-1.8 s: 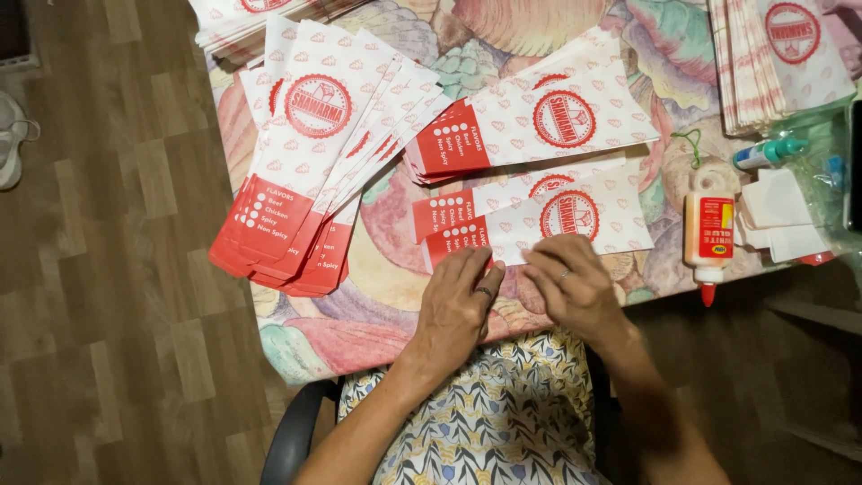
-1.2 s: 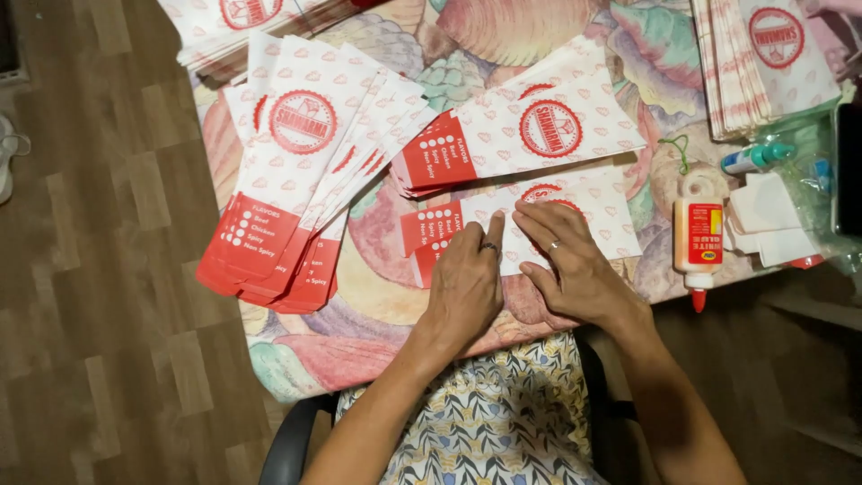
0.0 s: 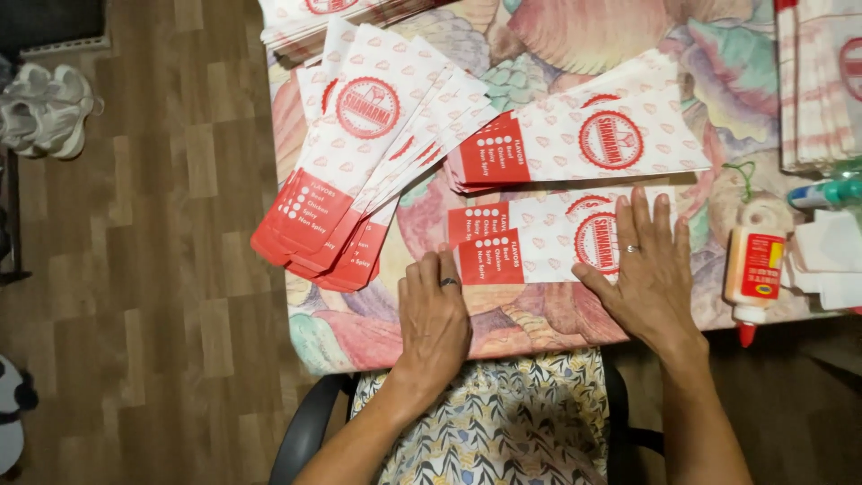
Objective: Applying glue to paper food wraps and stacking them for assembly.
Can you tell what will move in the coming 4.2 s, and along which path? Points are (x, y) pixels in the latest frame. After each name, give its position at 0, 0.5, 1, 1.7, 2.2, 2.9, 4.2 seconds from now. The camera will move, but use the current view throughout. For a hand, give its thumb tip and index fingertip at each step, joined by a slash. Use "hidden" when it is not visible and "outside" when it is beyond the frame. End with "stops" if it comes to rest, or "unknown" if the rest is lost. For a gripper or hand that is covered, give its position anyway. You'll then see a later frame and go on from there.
white glue bottle with red nozzle: (756, 267) (756, 267) (762, 258) (809, 292) (687, 276) (754, 287) (740, 269)
red and white shawarma paper wrap: (566, 245) (577, 244) (369, 75) (347, 144) stops
red and white shawarma paper wrap: (552, 205) (552, 205) (552, 205) (575, 230) (575, 234) (574, 232) (566, 232)
left hand: (435, 289)/(448, 246) (516, 256)/(500, 234) (290, 214)/(303, 154) (515, 259)/(514, 239) (502, 226)/(486, 232) (498, 217)/(486, 217) (504, 258)/(502, 255)
right hand: (578, 266)/(624, 197) (699, 255)/(708, 212) (721, 260)/(744, 232) (798, 286)/(833, 271) (687, 282)/(724, 278) (752, 288)/(789, 298) (756, 256)/(785, 249)

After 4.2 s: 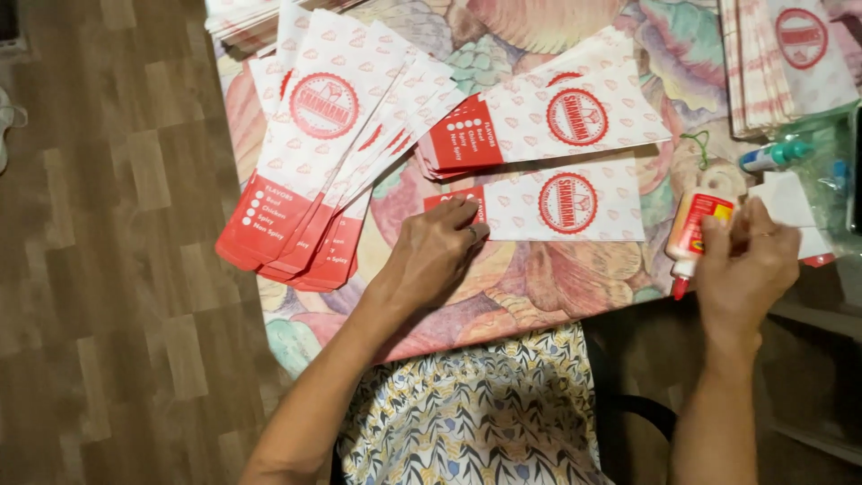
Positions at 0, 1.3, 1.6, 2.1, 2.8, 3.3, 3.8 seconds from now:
red and white shawarma paper wrap: (539, 206) (542, 203) (539, 203) (539, 203) (539, 203) (540, 201) (334, 127)
left hand: (481, 238)/(478, 235) (483, 252)/(486, 237) (482, 252)/(483, 237) (489, 214)/(477, 203) (491, 229)/(481, 186) (512, 227)/(481, 195) (295, 200)/(297, 149)
right hand: (713, 215)/(738, 206) (568, 220)/(565, 215) (535, 231)/(548, 175) (568, 237)/(606, 159) (549, 280)/(599, 218) (631, 197)/(659, 170) (578, 156)/(563, 122)

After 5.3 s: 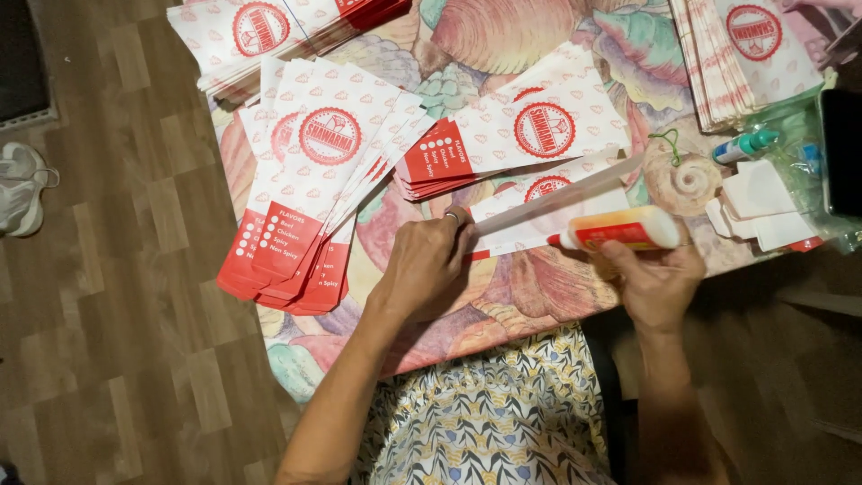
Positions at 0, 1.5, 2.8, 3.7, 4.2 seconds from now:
white glue bottle with red nozzle: (620, 230) (500, 248) (686, 215) stops
left hand: (470, 226)/(463, 238) (460, 212)/(460, 218) (484, 263)/(484, 260) (496, 240)/(483, 198) (485, 247)/(474, 231)
right hand: (609, 240)/(638, 217) (488, 264)/(511, 240) (581, 236)/(581, 235) (549, 217)/(596, 156) (606, 142)/(610, 114)

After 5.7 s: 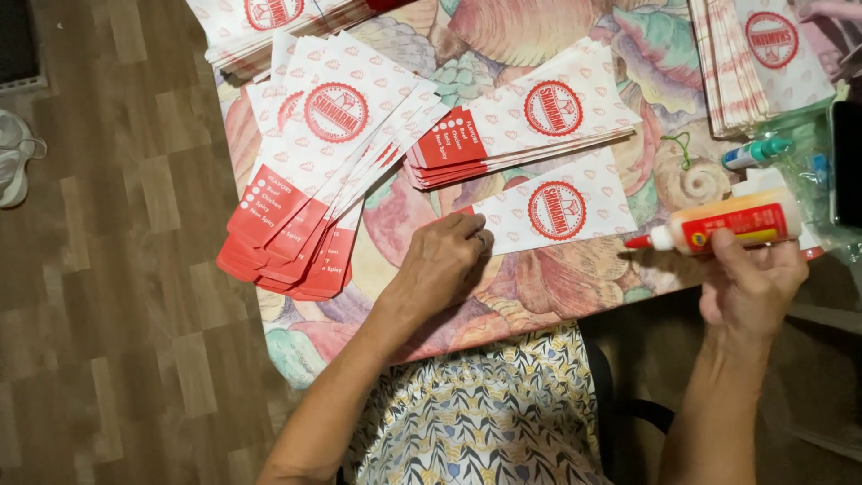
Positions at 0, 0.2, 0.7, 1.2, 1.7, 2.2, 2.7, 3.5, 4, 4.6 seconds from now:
white glue bottle with red nozzle: (727, 224) (691, 230) (711, 239) (734, 252) (735, 253) (707, 248) (652, 239) (646, 239) (482, 258) (685, 207)
left hand: (481, 242)/(473, 251) (477, 249)/(478, 251) (483, 246)/(489, 240) (496, 269)/(491, 250) (494, 262)/(487, 247) (497, 249)/(467, 259) (479, 222)/(469, 232) (474, 218)/(467, 233) (465, 212)/(465, 221) (495, 258)/(478, 255)
right hand: (718, 229)/(748, 203) (694, 234)/(725, 225) (713, 243)/(753, 240) (735, 255)/(774, 254) (733, 257)/(770, 254) (703, 251)/(747, 245) (644, 242)/(682, 234) (645, 238)/(683, 231) (499, 261)/(523, 238) (687, 212)/(699, 188)

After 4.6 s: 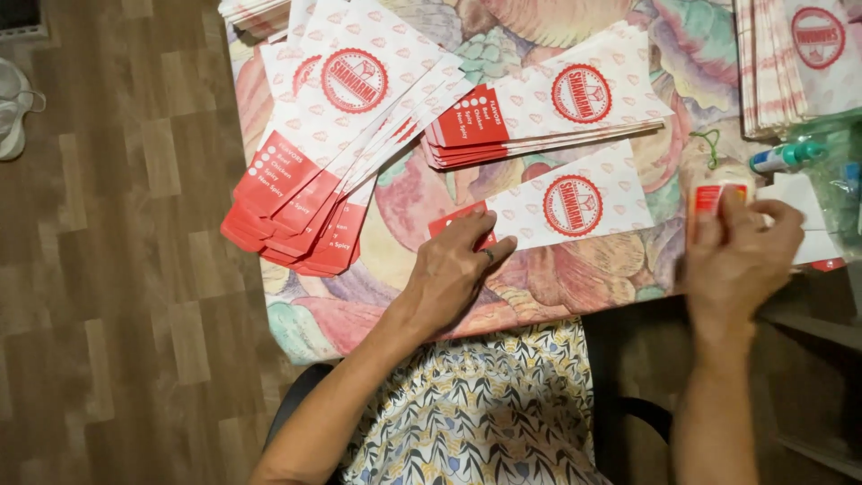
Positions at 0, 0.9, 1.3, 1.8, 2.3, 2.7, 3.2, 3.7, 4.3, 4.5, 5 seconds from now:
white glue bottle with red nozzle: (715, 209) (738, 229) (738, 229) (738, 229) (738, 229) (738, 229) (738, 229) (760, 230) (680, 239) (726, 234) (690, 238)
red and white shawarma paper wrap: (544, 213) (547, 214) (547, 214) (546, 216) (520, 212) (310, 110) (326, 136) stops
red and white shawarma paper wrap: (552, 100) (552, 100) (552, 100) (552, 100) (552, 100) (551, 102) (525, 222) (527, 223) (539, 219) stops
left hand: (511, 248)/(493, 243) (503, 266)/(513, 253) (489, 261)/(471, 250) (523, 244)/(517, 198) (469, 223)/(467, 229) (262, 165)/(252, 125) (468, 234)/(459, 221) (487, 251)/(481, 261) (482, 228)/(470, 234) (483, 227)/(467, 235) (481, 225)/(474, 230)
right hand: (709, 216)/(725, 192) (566, 279)/(604, 221) (588, 267)/(632, 224) (616, 254)/(649, 224) (674, 183)/(677, 188) (558, 147)/(550, 117) (602, 229)/(602, 214) (725, 238)/(769, 220) (665, 238)/(697, 226) (714, 230)/(747, 230) (680, 238)/(712, 223)

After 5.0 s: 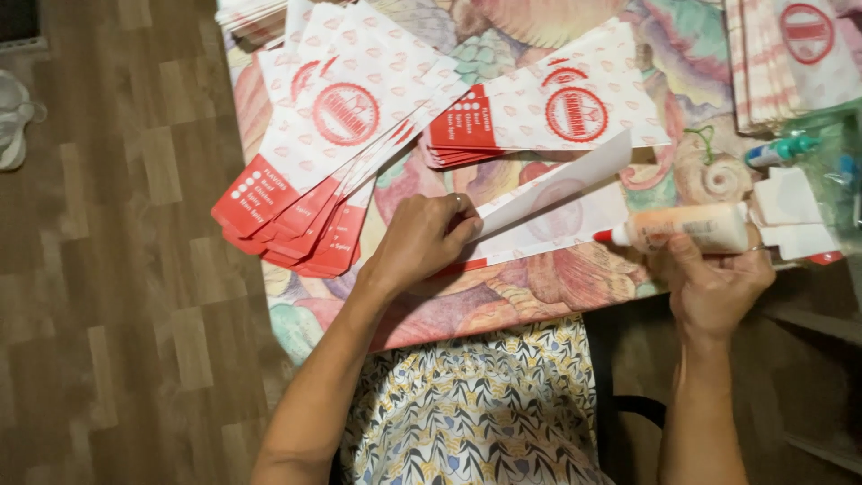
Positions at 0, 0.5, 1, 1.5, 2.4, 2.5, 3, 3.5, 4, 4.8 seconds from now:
white glue bottle with red nozzle: (680, 229) (499, 257) (710, 212) (706, 223) (706, 223) (706, 223) (706, 223) (701, 218) (758, 243) (712, 266)
red and white shawarma paper wrap: (532, 213) (534, 207) (527, 218) (526, 224) (523, 224) (523, 222) (317, 139) stops
red and white shawarma paper wrap: (547, 117) (547, 117) (547, 117) (547, 117) (547, 117) (542, 115) (557, 145) (525, 226) (528, 228) (532, 217)
left hand: (475, 221)/(468, 227) (471, 216)/(468, 221) (483, 257)/(477, 239) (513, 288)/(511, 254) (507, 250)/(471, 193) (502, 247)/(472, 197) (359, 214)/(360, 192) (354, 172)/(334, 168) (494, 256)/(485, 252) (480, 211)/(464, 217)
right hand: (672, 230)/(703, 215) (496, 268)/(518, 252) (732, 197)/(731, 197) (520, 288)/(535, 248) (605, 166)/(611, 134) (600, 162)/(585, 121) (595, 186)/(576, 165) (690, 239)/(724, 209) (733, 246)/(758, 225) (706, 266)/(744, 261)

